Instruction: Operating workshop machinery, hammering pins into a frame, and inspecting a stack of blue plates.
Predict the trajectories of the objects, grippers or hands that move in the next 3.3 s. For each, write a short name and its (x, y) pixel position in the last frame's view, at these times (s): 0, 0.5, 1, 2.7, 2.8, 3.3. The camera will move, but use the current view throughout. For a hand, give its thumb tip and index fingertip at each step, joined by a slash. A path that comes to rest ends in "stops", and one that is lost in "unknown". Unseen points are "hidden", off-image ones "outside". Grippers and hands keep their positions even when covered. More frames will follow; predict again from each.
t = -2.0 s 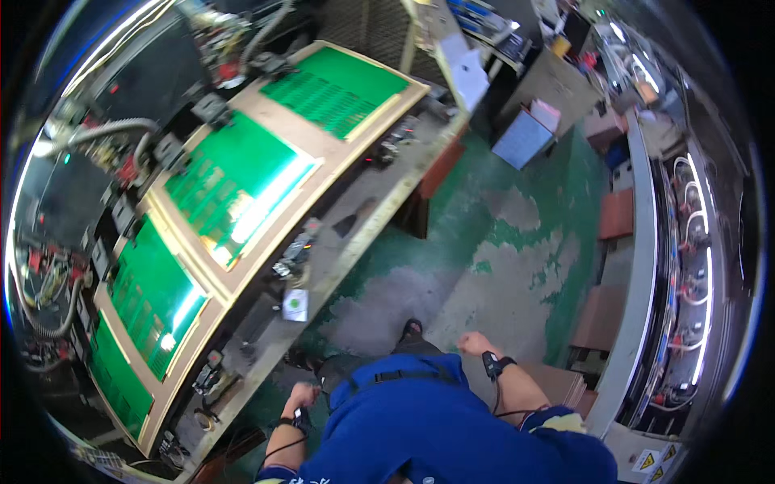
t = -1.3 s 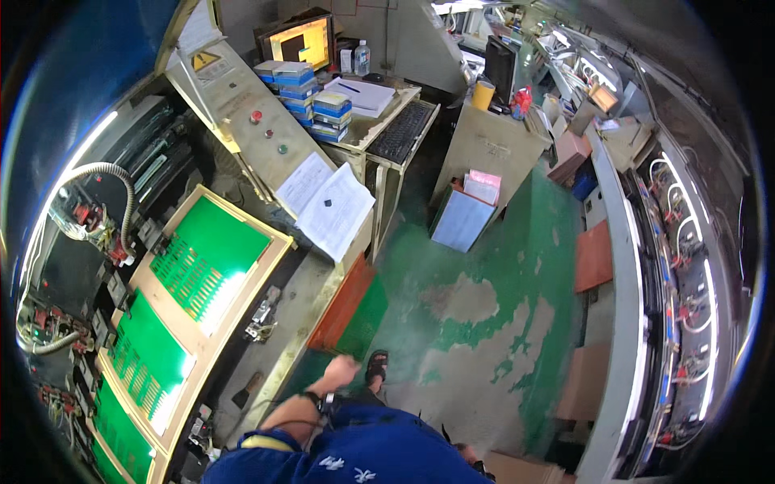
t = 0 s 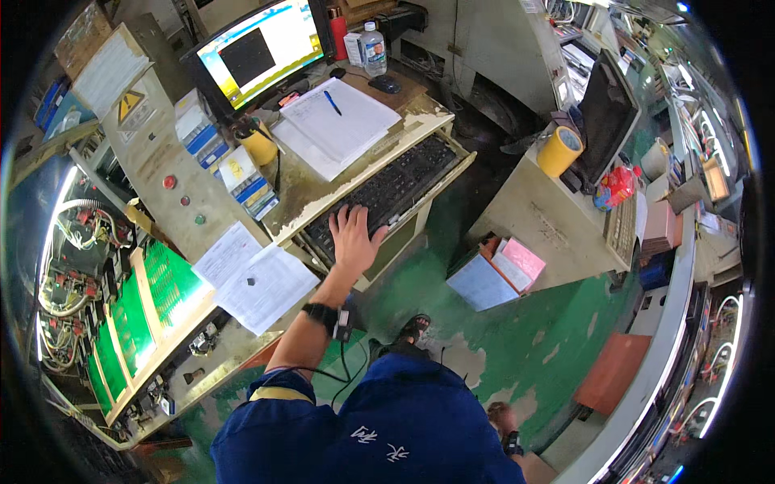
left hand: (383, 230)/(368, 212) (451, 330)/(444, 330) (454, 402)/(454, 396) (564, 379)/(558, 374) (576, 359)/(570, 357) (614, 296)/(611, 295)
right hand: (489, 406)/(487, 405) (490, 420)/(489, 421) (304, 426)/(303, 421) (527, 462)/(526, 464) (598, 416)/(597, 419) (636, 358)/(635, 358)

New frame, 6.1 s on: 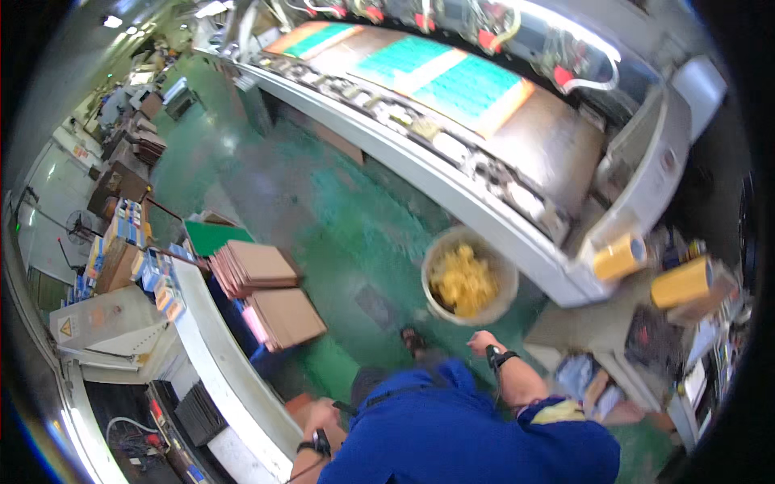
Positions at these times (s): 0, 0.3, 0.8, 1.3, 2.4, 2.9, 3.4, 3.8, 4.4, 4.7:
red and black computer mouse: hidden hidden hidden hidden (226, 56) (226, 56) (226, 56) (217, 70) stops
left hand: (337, 410)/(331, 409) (331, 393)/(330, 394) (262, 231)/(262, 234) (254, 223)/(259, 226) (206, 111)/(206, 112) (229, 67)/(228, 64) (226, 66)/(226, 63) (221, 77)/(222, 74) stops
right hand: (468, 343)/(472, 345) (407, 241)/(409, 243) (416, 271)/(416, 274) (328, 140)/(333, 140) (280, 90)/(282, 99) (276, 88)/(277, 95) (268, 98)/(272, 100) (247, 109)/(251, 107) (259, 130)/(260, 128) (260, 124)/(261, 123)

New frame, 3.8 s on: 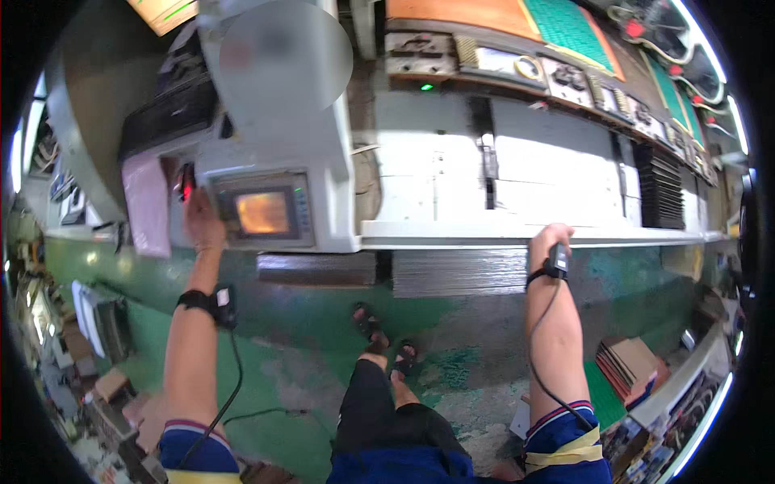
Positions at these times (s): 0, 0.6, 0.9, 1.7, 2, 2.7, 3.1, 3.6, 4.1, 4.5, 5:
red and black computer mouse: (186, 183) (213, 198) (218, 195) (208, 184) stops
left hand: (230, 195)/(218, 183) (231, 190)/(230, 198) (230, 189)/(229, 198) (221, 188)/(217, 187) (222, 191)/(216, 189) (220, 193)/(215, 189) (224, 191)/(221, 191) (219, 191)/(218, 192) (222, 189)/(220, 188) (219, 190)/(217, 188) (218, 191)/(211, 186)
right hand: (574, 255)/(576, 246) (565, 262)/(580, 262) (565, 254)/(576, 253) (576, 243)/(562, 263) stops

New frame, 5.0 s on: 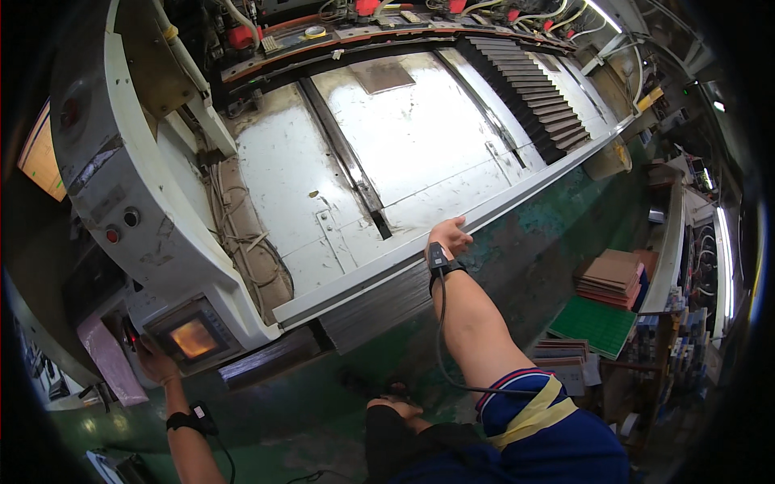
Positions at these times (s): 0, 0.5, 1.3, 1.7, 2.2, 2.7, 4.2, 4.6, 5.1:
left hand: (142, 336)/(137, 334) (143, 336)/(139, 335) (143, 338)/(142, 339) (153, 350)/(144, 352) (430, 179)/(426, 183) (416, 65)/(412, 70) (355, 17)/(355, 17) (356, 16)/(355, 16) (373, 26)/(357, 23)
right hand: (461, 219)/(463, 241) (463, 218)/(465, 241) (416, 222)/(421, 226) (410, 230)/(416, 231) (526, 194)/(520, 194) (504, 68)/(502, 69) outside outside (454, 108)/(452, 108)

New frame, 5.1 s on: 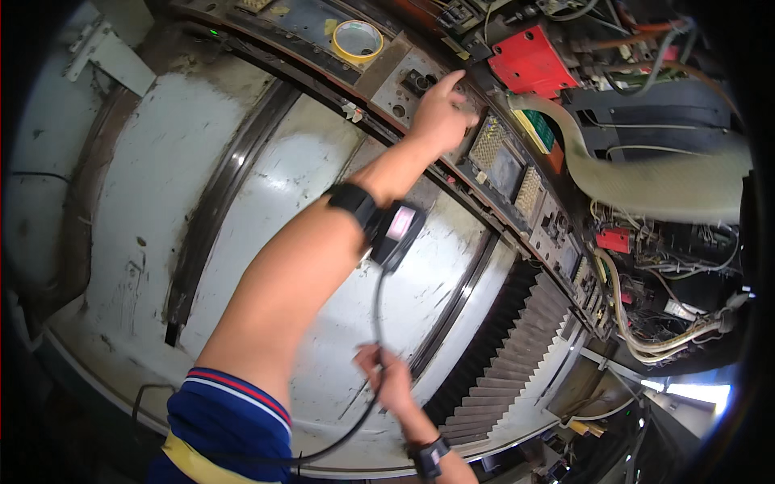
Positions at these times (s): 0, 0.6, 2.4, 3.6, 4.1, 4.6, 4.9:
left hand: (470, 122)/(461, 85) (196, 458)/(193, 464) (126, 410)/(132, 410) (278, 472)/(275, 466) (294, 471)/(289, 464) (336, 465)/(336, 461) (387, 475)/(383, 470)
right hand: (358, 361)/(360, 354) (323, 448)/(334, 444) outside outside outside outside outside

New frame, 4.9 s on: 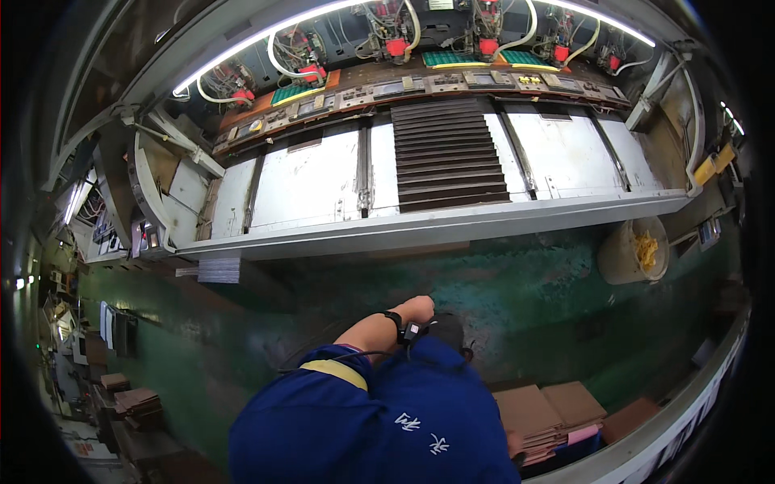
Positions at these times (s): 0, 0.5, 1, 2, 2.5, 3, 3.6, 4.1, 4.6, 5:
left hand: (425, 314)/(424, 316) (453, 295)/(449, 294) (605, 254)/(602, 253) (709, 287)/(706, 286) (705, 280)/(703, 279) (722, 245)/(720, 244) (727, 221)/(725, 222) (734, 200)/(733, 201) (741, 214)/(740, 215) unknown
right hand: (511, 426)/(509, 432) (548, 406)/(546, 407) (518, 414)/(515, 416) (670, 372)/(667, 374) (725, 334)/(725, 334) (727, 309)/(726, 312) (742, 244)/(742, 246) (738, 255)/(737, 257) unknown

